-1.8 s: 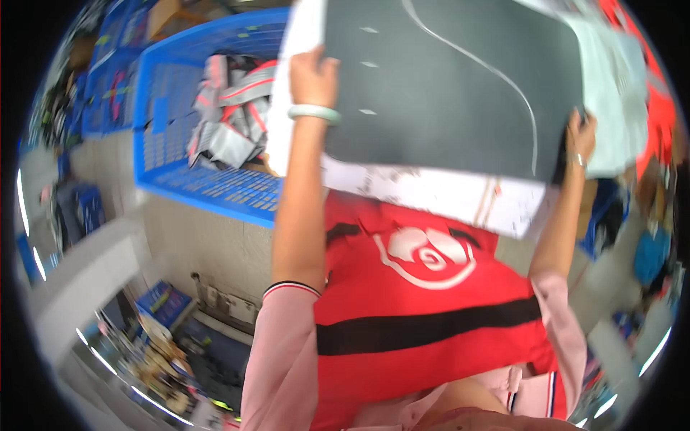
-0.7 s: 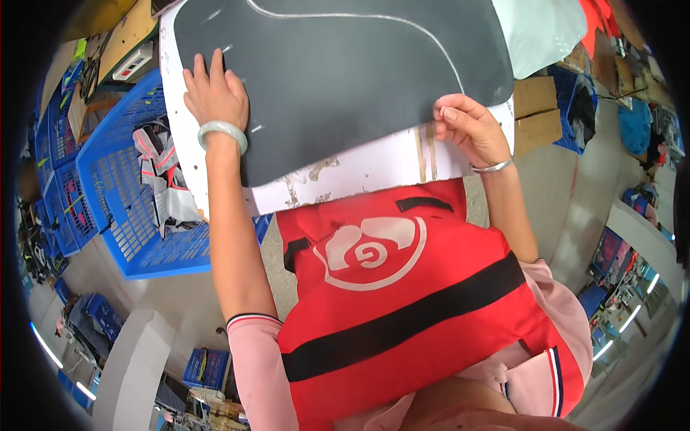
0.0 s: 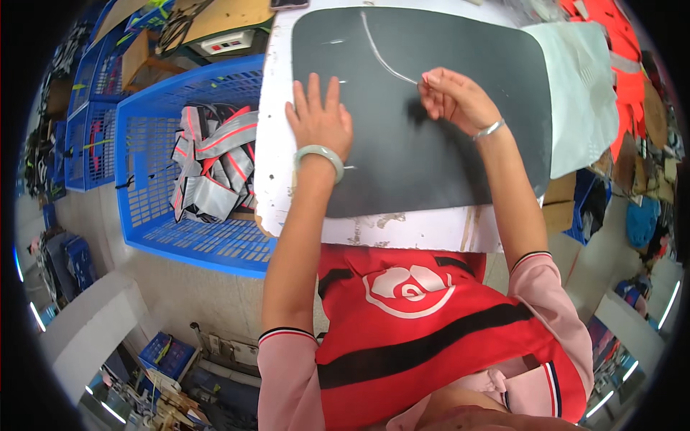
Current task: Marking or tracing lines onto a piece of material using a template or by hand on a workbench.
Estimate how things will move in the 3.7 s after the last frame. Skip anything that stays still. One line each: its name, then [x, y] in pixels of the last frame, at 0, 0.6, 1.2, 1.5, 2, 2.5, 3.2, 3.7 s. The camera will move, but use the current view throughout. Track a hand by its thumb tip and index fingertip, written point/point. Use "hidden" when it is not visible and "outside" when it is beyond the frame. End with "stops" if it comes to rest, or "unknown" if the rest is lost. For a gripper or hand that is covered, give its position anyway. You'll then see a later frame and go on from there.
small pink tailor's chalk: [425, 79] [375, 12] hidden hidden hidden hidden [510, 188] hidden
right hand: [430, 73]/[425, 84] [378, 11]/[387, 13] [374, 15]/[385, 15] [396, 52]/[400, 48] [465, 100]/[468, 97] [491, 115]/[495, 111] [515, 188]/[517, 191] [471, 221]/[476, 223]

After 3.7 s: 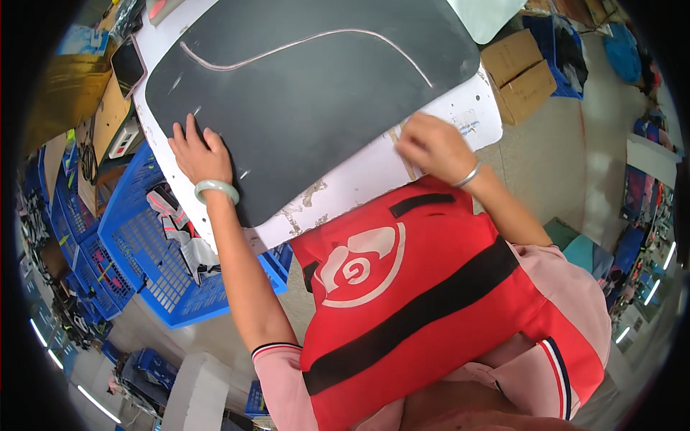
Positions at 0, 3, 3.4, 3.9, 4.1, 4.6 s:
dark gray template with curved slot: [302, 88] [308, 53] [304, 59] [316, 19] stops
left hand: [208, 130]/[190, 114] [190, 188]/[190, 167] [200, 193]/[205, 179] [179, 124]/[163, 114] [332, 3]/outside [393, 1]/outside
right hand: [405, 144]/[413, 141] outside outside outside outside outside

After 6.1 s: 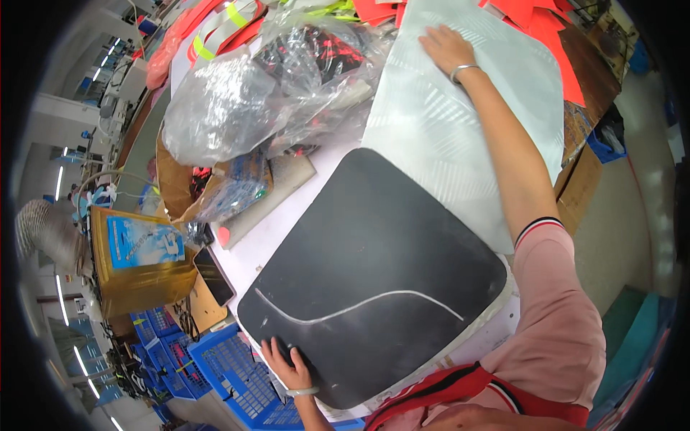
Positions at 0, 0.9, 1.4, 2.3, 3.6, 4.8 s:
dark gray template with curved slot: [369, 280] [363, 302] [382, 301] [388, 288] [371, 269] [366, 314]
pale green patterned fabric panel: [458, 119] [433, 232] stops
left hand: [292, 352]/[273, 340] [296, 352]/[282, 345] [294, 358]/[275, 350] [300, 357]/[285, 349] stops
right hand: [421, 40]/[429, 28] [497, 206]/[498, 200] [503, 195]/[502, 196] [497, 198]/[496, 196] [499, 202]/[499, 183] [490, 251]/[498, 232]

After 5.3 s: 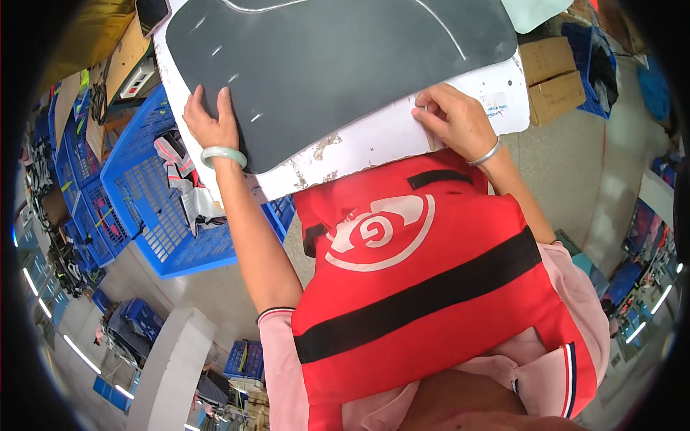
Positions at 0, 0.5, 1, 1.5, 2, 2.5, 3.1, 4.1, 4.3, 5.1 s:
small pink tailor's chalk: [415, 110] [412, 89] outside outside hidden hidden hidden [455, 38] [464, 52] hidden
left hand: [226, 91]/[199, 87] [235, 92]/[221, 71] [240, 90]/[225, 68] [243, 89]/[227, 66] [245, 89]/[227, 66] [243, 88]/[226, 66] [240, 90]/[223, 67] [236, 91]/[220, 70] [234, 90]/[218, 68] [232, 87]/[218, 66]
right hand: [422, 112]/[428, 105] [417, 88]/[406, 82] outside outside outside outside outside [460, 34]/[465, 33] [471, 52]/[474, 49] [458, 25]/[466, 24]

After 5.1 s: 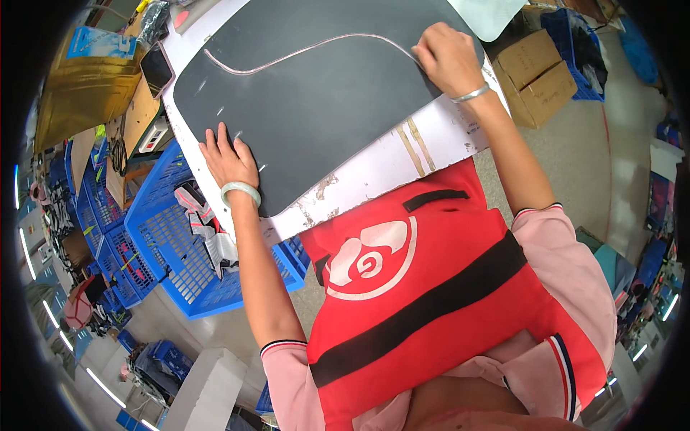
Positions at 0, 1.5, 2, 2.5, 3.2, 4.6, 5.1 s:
dark gray template with curved slot: [318, 86] [324, 78] [302, 36] [312, 65] [319, 87] [333, 96] [320, 73]
pale green patterned fabric panel: hidden [333, 158] [277, 128] [292, 92] outside outside outside
left hand: [237, 142]/[223, 125] [192, 134]/[189, 122] [151, 64]/[160, 56] unknown
right hand: [420, 52]/[427, 48] [472, 21]/[472, 12] [292, 181]/[283, 166] [268, 147]/[271, 143] outside outside [468, 16]/[473, 13]

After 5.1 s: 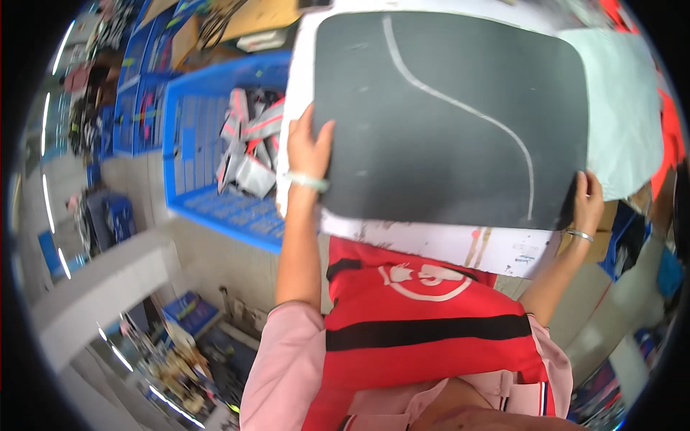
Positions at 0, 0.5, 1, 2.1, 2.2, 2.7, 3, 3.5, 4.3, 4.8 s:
dark gray template with curved slot: [453, 121] [460, 134] [451, 120] [449, 123] [448, 122] [454, 141] [433, 135] [432, 126] [446, 138] [434, 162]
left hand: [330, 126]/[311, 108] [332, 132]/[316, 115] [334, 120]/[317, 105] [332, 123]/[319, 109] [332, 123]/[319, 109] [330, 106]/[315, 97] [313, 109]/[297, 99] [306, 106]/[292, 97] [361, 106]/[334, 80] [363, 111]/[339, 82]
right hand: [584, 174]/[587, 172] [599, 171]/[597, 166] [594, 167]/[594, 163] [586, 165]/[584, 159] [584, 164]/[583, 159] [583, 157]/[591, 148] [575, 157]/[584, 149] [572, 153]/[583, 147] [580, 169]/[587, 164] [478, 234]/[484, 232]

